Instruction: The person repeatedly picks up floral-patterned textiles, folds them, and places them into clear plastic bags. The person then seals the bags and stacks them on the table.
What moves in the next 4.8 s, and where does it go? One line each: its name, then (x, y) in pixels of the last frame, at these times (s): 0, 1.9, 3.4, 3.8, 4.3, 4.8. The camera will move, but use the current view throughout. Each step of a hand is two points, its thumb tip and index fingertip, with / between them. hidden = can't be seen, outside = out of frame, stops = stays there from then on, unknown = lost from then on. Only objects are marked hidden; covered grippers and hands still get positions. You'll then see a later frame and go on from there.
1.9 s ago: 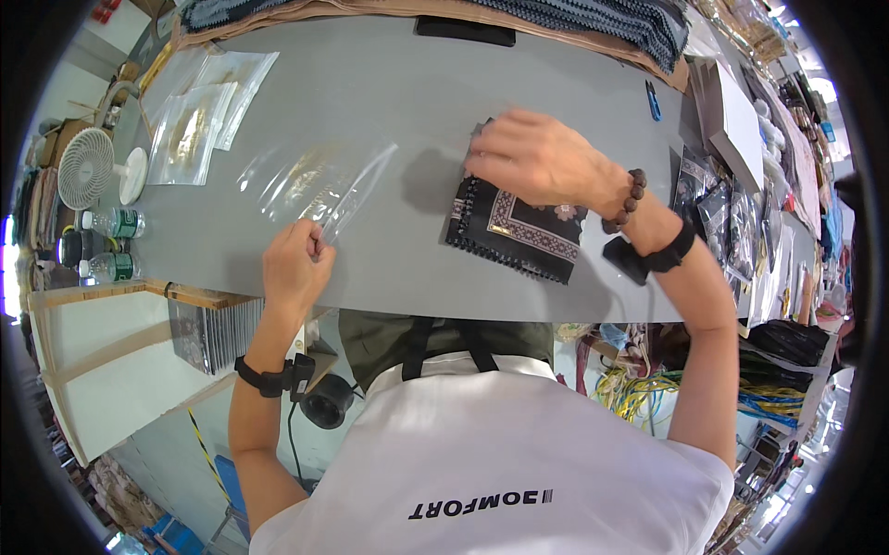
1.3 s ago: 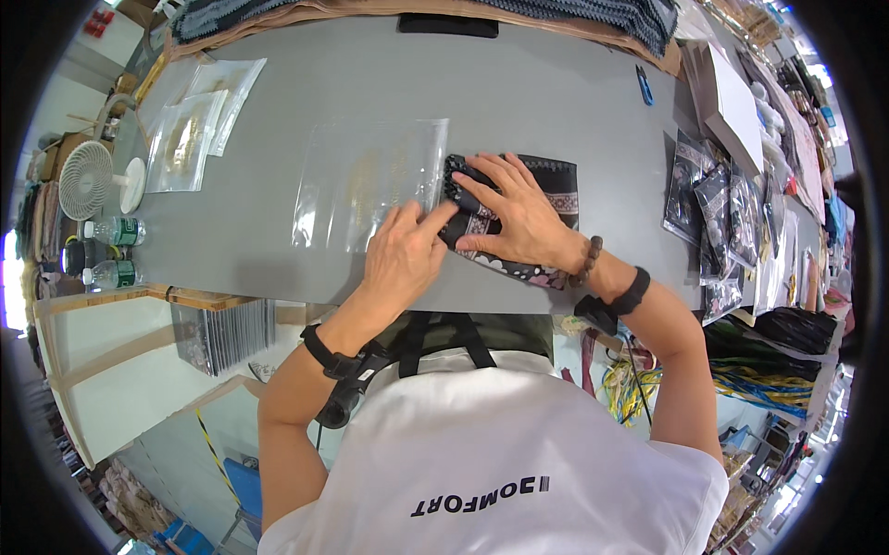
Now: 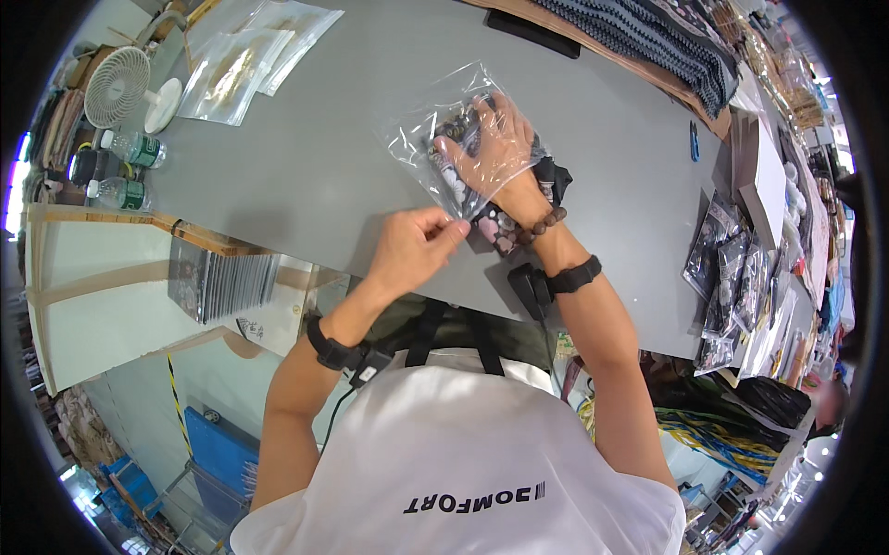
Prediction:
folded black floral scarf: (497, 178) (419, 197) (423, 212) (433, 238) (795, 215) (782, 242)
clear plastic bag: (461, 139) (422, 196) (426, 212) (433, 238) (795, 215) (782, 242)
left hand: (463, 221)/(453, 236) (430, 213)/(420, 157) (440, 305)/(441, 332) (431, 331)/(424, 346) (453, 258)/(450, 261) (511, 122)/(507, 123)
right hand: (436, 152)/(476, 103) (468, 259)/(477, 187) (499, 225)/(495, 239) (479, 218)/(486, 209) (797, 235)/(805, 229) (691, 42)/(689, 40)

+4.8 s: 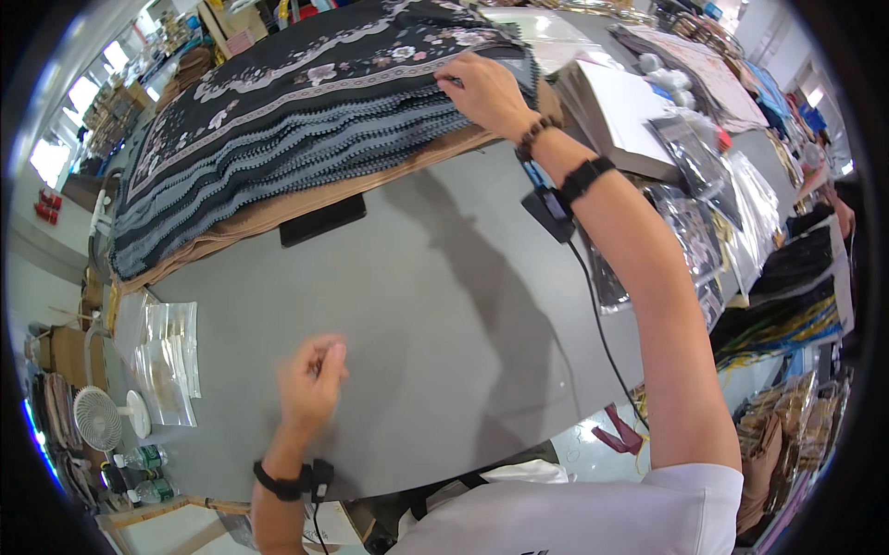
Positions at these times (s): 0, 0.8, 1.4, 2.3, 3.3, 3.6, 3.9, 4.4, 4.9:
large black floral scarf: (306, 67) (297, 72) (296, 61) (342, 46) (343, 42) (334, 44) (316, 59) (298, 83) (333, 98)
left hand: (339, 347)/(342, 343) (357, 98)/(357, 94) (352, 64)/(344, 70) (361, 80)/(348, 85) (453, 55)/(452, 56) (457, 87)/(444, 70) (437, 94)/(460, 98) (192, 162)/(208, 162) (205, 186)/(210, 201)
right hand: (444, 83)/(443, 80) (415, 54)/(416, 55) (399, 72)/(406, 51) (541, 60)/(545, 57) (482, 106)/(484, 47) (486, 97)/(482, 71) (600, 59)/(606, 40) (754, 124)/(752, 119) (782, 143)/(782, 147)

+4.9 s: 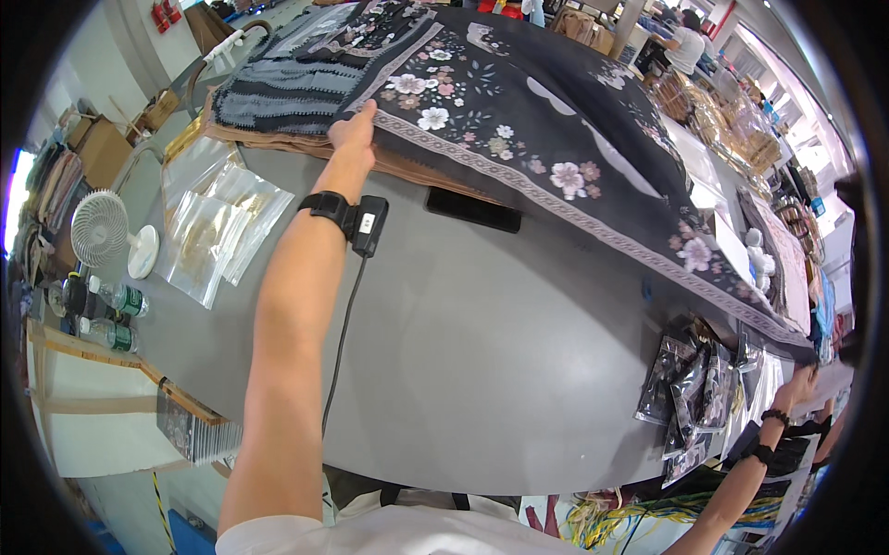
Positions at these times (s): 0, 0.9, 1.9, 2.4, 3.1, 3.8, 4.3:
large black floral scarf: (563, 125) (421, 339) (410, 362) (461, 435) (520, 395) (464, 367) (447, 350)
left hand: (371, 99)/(359, 115) (134, 230)/(135, 240) (405, 388)/(402, 371) (150, 317)/(149, 279) unknown
right hand: (814, 358)/(812, 360) (759, 301)/(750, 310) (438, 383)/(421, 369) (830, 335)/(830, 296) unknown

